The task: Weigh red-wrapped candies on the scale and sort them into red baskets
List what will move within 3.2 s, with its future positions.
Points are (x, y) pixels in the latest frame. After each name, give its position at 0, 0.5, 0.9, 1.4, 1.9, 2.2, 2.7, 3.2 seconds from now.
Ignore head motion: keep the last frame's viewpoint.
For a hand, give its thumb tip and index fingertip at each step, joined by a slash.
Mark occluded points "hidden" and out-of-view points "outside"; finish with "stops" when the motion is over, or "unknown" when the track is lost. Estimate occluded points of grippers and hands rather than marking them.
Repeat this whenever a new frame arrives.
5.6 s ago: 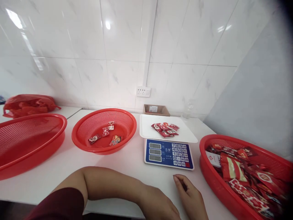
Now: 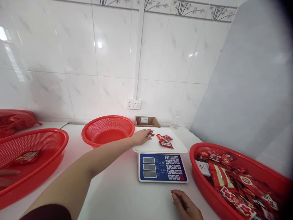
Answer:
red candy with white label: (150, 133) (113, 140) (101, 141) stops
bunch of red-wrapped candies: (165, 141) (165, 141) (167, 140) hidden hidden hidden (119, 138) (119, 138)
left hand: (151, 138)/(151, 132) (119, 134)/(119, 126) (170, 144)/(166, 132) (160, 141)/(161, 138) (125, 143)/(123, 140) (134, 143)/(136, 132) outside outside

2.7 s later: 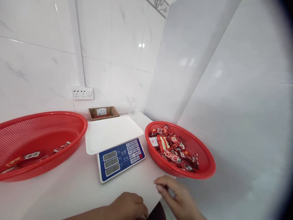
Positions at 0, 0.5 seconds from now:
left hand: outside/(145, 219) (143, 217)/(148, 214)
right hand: (156, 184)/(153, 185) (181, 170)/(171, 150)

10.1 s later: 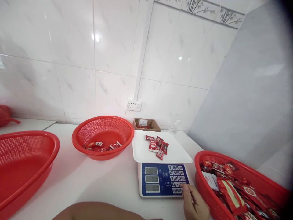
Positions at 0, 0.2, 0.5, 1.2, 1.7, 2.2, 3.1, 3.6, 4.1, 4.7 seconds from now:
red plastic basket: (23, 168) (23, 168) (23, 168) (23, 168) (23, 168) (23, 168) (64, 154) (78, 149) (102, 141) (102, 139)

